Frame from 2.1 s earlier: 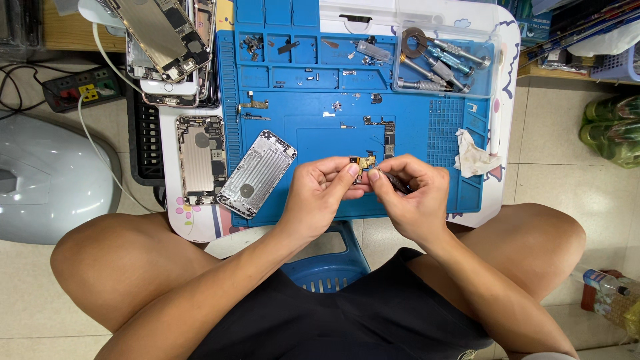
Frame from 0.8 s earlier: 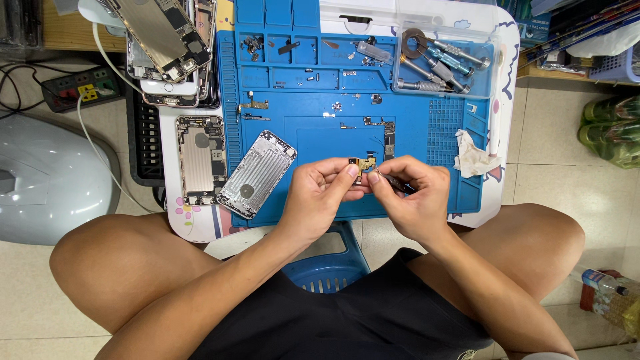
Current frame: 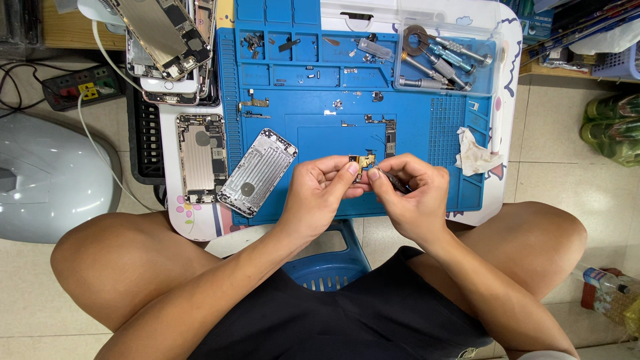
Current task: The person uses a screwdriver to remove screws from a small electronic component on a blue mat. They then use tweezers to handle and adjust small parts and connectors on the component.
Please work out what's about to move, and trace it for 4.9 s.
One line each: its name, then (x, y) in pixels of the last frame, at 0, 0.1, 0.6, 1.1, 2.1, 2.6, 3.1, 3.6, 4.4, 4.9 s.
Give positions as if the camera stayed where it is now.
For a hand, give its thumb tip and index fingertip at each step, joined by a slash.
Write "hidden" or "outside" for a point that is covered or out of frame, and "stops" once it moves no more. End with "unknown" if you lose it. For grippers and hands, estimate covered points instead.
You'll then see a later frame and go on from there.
small gold and black flex cable component: (362, 163) (361, 163) (361, 163) (362, 163) (361, 164) (361, 161) (358, 159) (343, 163) (338, 153) (336, 149)
curved metal tweezers: (394, 180) (394, 180) (393, 181) (393, 182) (393, 181) (394, 179) (393, 179) (379, 179) (398, 154) (402, 148)
left hand: (357, 166)/(365, 158) (358, 166)/(366, 158) (355, 166)/(364, 160) (355, 166)/(364, 160) (357, 167)/(365, 161) (357, 164)/(365, 157) (352, 162)/(362, 157) (339, 166)/(346, 160) (338, 149)/(349, 151) (337, 146)/(345, 143)
right hand: (371, 168)/(371, 175) (371, 168)/(370, 174) (370, 170)/(370, 174) (369, 170)/(371, 175) (370, 166)/(370, 174) (373, 164)/(372, 171) (369, 165)/(370, 169) (355, 167)/(354, 173) (393, 146)/(380, 138) (390, 147)/(388, 135)

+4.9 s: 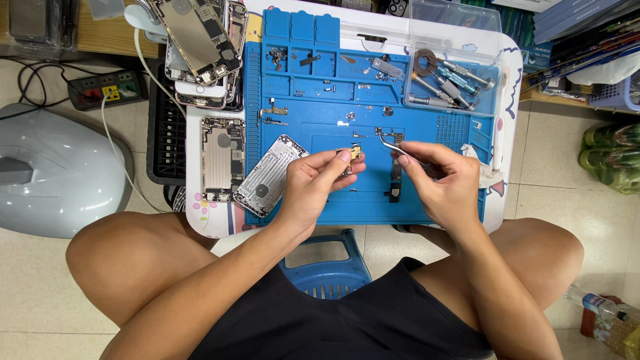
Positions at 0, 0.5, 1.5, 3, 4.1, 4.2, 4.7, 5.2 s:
small gold and black flex cable component: (350, 156) (352, 158) (357, 164) (364, 168) (370, 165) (372, 166) (368, 165) (382, 168)
curved metal tweezers: (411, 158) (397, 179) (400, 180) (421, 190) (425, 188) (426, 192) (408, 207) (434, 175)
left hand: (352, 152)/(358, 151) (351, 158)/(357, 150) (358, 161)/(363, 158) (366, 168)/(371, 161) (361, 169)/(375, 163) (364, 169)/(377, 163) (368, 163)/(371, 161) (380, 172)/(381, 167)
right hand: (399, 156)/(398, 146) (392, 179)/(387, 177) (390, 181)/(390, 180) (389, 174)/(391, 176) (396, 175)/(398, 177) (389, 177)/(392, 179) (382, 182)/(379, 180) (394, 163)/(399, 150)

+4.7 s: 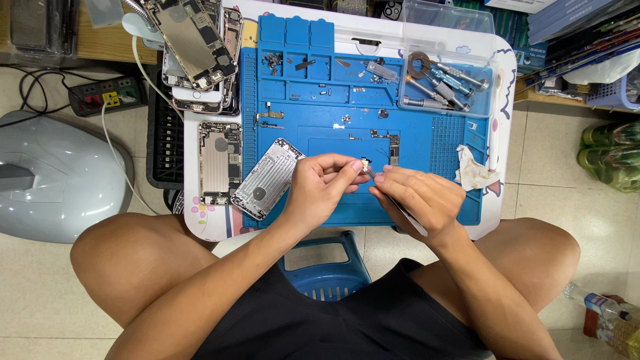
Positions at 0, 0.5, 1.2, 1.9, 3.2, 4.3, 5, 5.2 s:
small gold and black flex cable component: (363, 167) (376, 170) (385, 155) (388, 149) (387, 152) (371, 169) (370, 163) (367, 166)
curved metal tweezers: (402, 208) (427, 176) (445, 170) (445, 168) (441, 171) (445, 158) (405, 175) (402, 178)
left hand: (363, 165)/(366, 163) (374, 174)/(376, 169) (278, 60)/(280, 61) (262, 53)/(274, 47) (290, 58)/(284, 56) (380, 184)/(381, 169) (373, 171)/(374, 160) (369, 173)/(371, 163)
right hand: (375, 184)/(373, 182) (388, 165)/(393, 151) (401, 154)/(419, 150) (401, 155)/(418, 146) (397, 162)/(415, 150) (407, 194)/(438, 113) (392, 168)/(380, 158) (382, 170)/(375, 160)

